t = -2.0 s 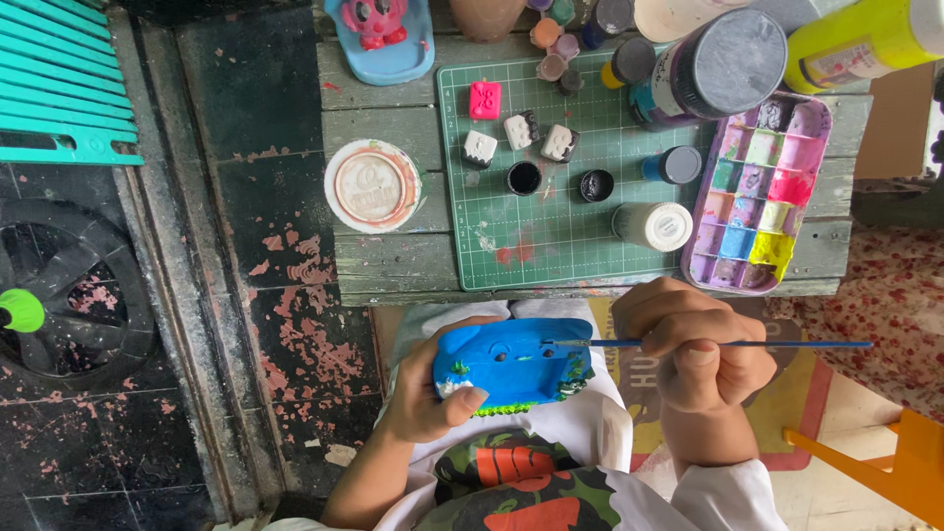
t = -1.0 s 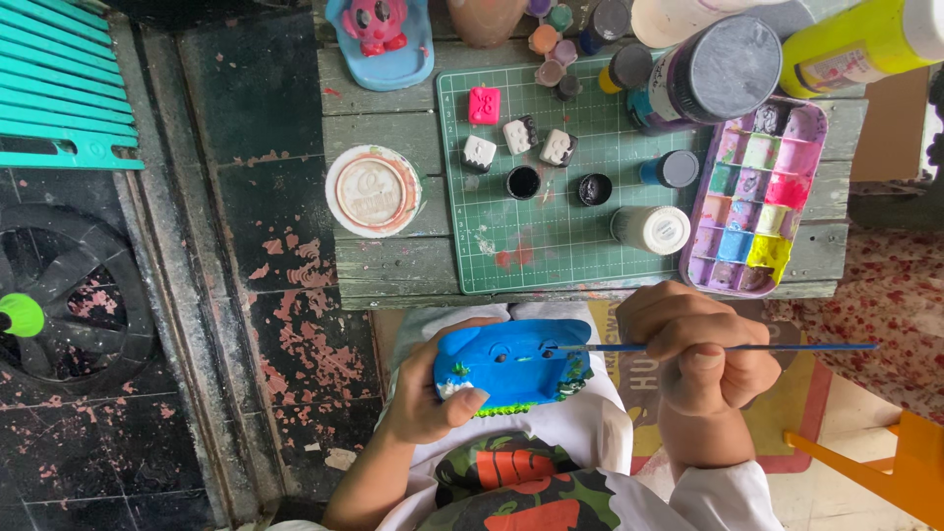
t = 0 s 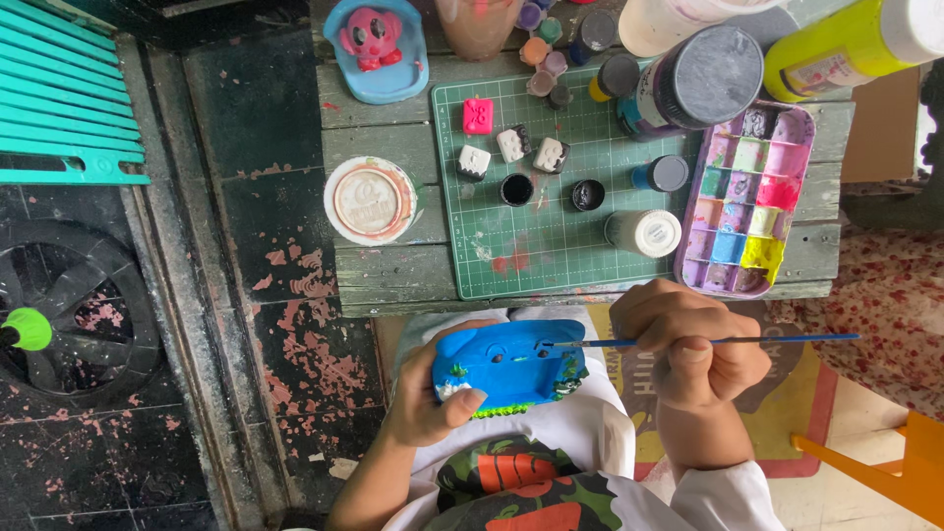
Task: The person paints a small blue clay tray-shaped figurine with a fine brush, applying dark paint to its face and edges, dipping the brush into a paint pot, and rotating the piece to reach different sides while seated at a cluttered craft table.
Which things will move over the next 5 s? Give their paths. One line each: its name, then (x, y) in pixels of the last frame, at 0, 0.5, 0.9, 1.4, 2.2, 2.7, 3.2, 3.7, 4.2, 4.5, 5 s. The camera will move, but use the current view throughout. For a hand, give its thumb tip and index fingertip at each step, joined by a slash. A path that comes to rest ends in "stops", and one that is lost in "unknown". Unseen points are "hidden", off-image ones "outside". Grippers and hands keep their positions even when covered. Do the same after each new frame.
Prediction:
blue clay tray figurine: (509, 366) (508, 365) (491, 328) (469, 298) (471, 300) (485, 273) stops
thin blue paintbrush: (702, 341) (695, 331) (626, 226) (541, 207) (712, 195) (671, 213) (617, 272) (665, 191) (623, 194) (626, 198) (633, 195)
left hand: (479, 395)/(486, 328) (478, 395)/(485, 329) (470, 352)/(466, 298) (460, 319)/(448, 270) (456, 322)/(443, 278) (472, 298)/(454, 251) stops
right hand: (696, 345)/(653, 330) (681, 335)/(644, 328) (607, 210)/(602, 202) (523, 197)/(518, 181) (720, 184)/(676, 199) (661, 214)/(637, 226) (616, 270)/(596, 266) (659, 176)/(634, 189) (601, 173)/(595, 174) (609, 175)/(600, 174) (621, 177)/(613, 175)

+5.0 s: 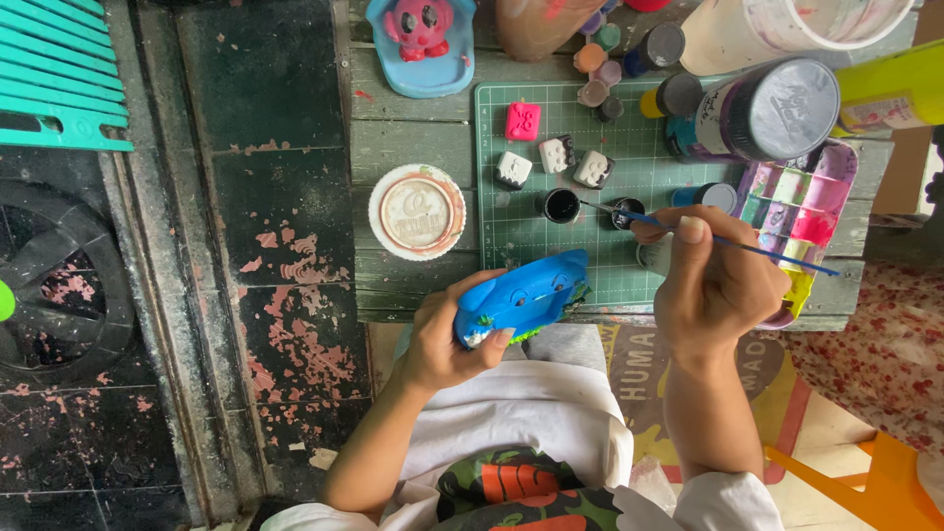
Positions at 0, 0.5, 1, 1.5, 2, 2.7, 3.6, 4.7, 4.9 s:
thin blue paintbrush: (706, 237) (751, 250) (723, 281) (719, 280) (720, 277) (720, 273) (727, 277) (657, 285) (659, 281)
right hand: (699, 219)/(683, 213) (780, 238)/(726, 251) (717, 277)/(688, 264) (710, 276)/(684, 266) (712, 271)/(683, 264) (713, 264)/(686, 261) (724, 270)/(690, 266) (641, 278)/(627, 275) (647, 278)/(629, 269)

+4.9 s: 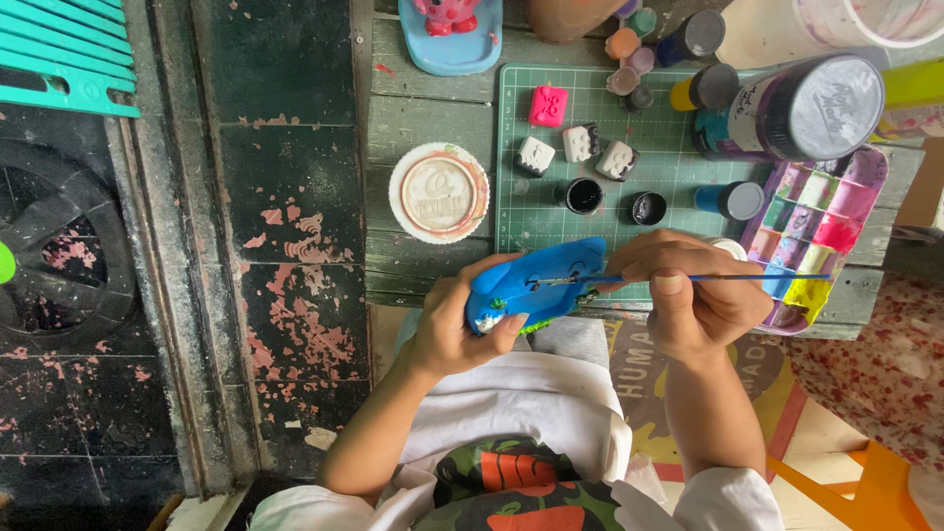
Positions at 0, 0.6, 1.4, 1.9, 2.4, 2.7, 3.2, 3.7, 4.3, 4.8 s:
thin blue paintbrush: (681, 277) (686, 274) (691, 273) (714, 295) (692, 276) (691, 277) (692, 279) (771, 264) (748, 209) (752, 203)
right hand: (671, 273)/(651, 263) (678, 265)/(653, 257) (683, 267)/(656, 258) (709, 287)/(680, 277) (682, 272)/(669, 271) (679, 273)/(668, 270) (679, 274)/(670, 271) (771, 246)/(738, 257) (743, 192)/(718, 199) (747, 186)/(720, 193)

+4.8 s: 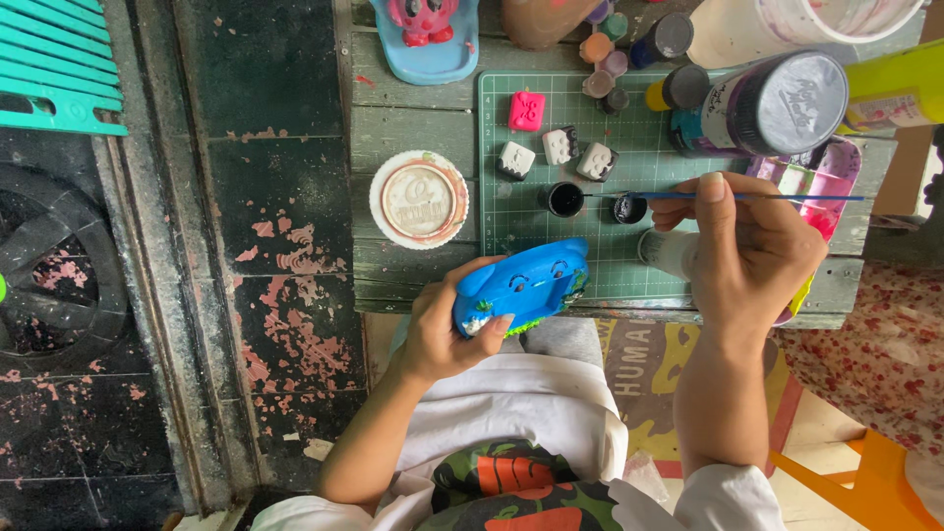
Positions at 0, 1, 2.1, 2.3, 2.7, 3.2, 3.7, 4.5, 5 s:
blue clay tray figurine: (522, 288) (519, 289) (521, 289) (519, 289) (525, 302) (554, 287) stops
thin blue paintbrush: (723, 196) (736, 194) (657, 253) (654, 256) (732, 242) (716, 245) (703, 243) (698, 243) (705, 239)
left hand: (507, 316)/(490, 261) (507, 316)/(488, 261) (511, 323)/(495, 261) (511, 322)/(493, 261) (504, 321)/(497, 265) (543, 297)/(533, 254) stops
right hand: (717, 180)/(693, 188) (742, 175)/(709, 197) (644, 252)/(630, 253) (644, 258)/(629, 258) (749, 232)/(718, 233) (716, 232)/(691, 247) (694, 232)/(675, 237) (687, 229)/(670, 236) (701, 226)/(678, 233)

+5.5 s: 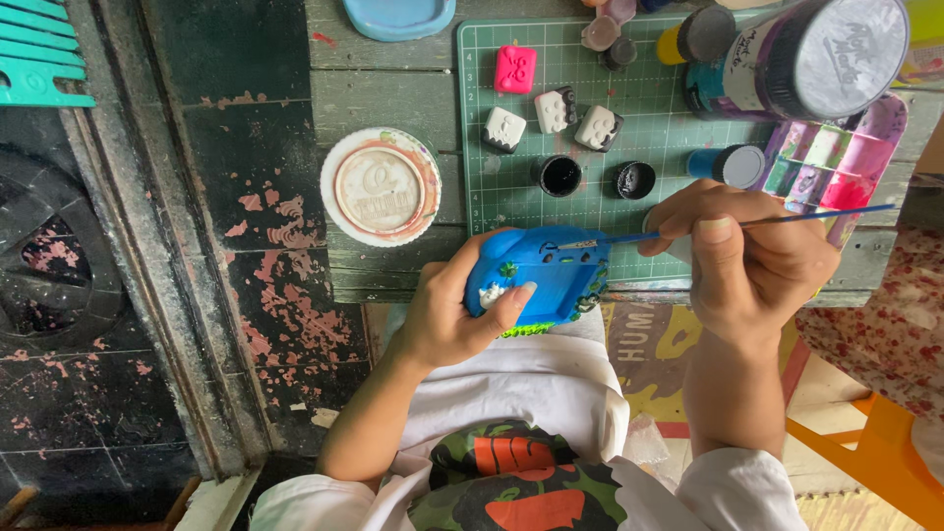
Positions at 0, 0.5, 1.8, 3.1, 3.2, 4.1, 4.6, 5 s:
thin blue paintbrush: (718, 227) (712, 228) (765, 236) (673, 377) (673, 376) (673, 369) (682, 368) (685, 370)
left hand: (525, 292)/(515, 236) (525, 292)/(516, 237) (519, 306)/(509, 243) (526, 327)/(494, 277) stops
right hand: (714, 213)/(685, 219) (703, 210)/(678, 219) (775, 227)/(726, 230) (697, 407)/(659, 363) (692, 403)/(657, 360) (697, 394)/(662, 356) (708, 383)/(664, 357) (708, 388)/(668, 357)

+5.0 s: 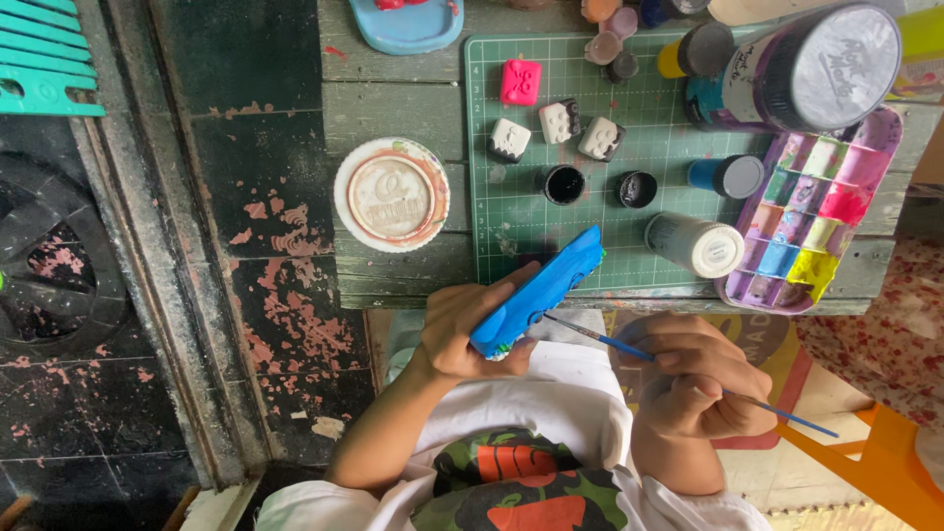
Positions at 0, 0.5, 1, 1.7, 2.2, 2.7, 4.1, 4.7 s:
thin blue paintbrush: (689, 375) (690, 375) (686, 372) (684, 373) (684, 371) (690, 376) (683, 376) (686, 397)
right hand: (712, 392)/(672, 363) (716, 396)/(677, 362) (708, 390)/(671, 355) (706, 386)/(668, 356) (705, 390)/(670, 359) (711, 391)/(668, 361) (701, 390)/(666, 358) (715, 417)/(673, 379)

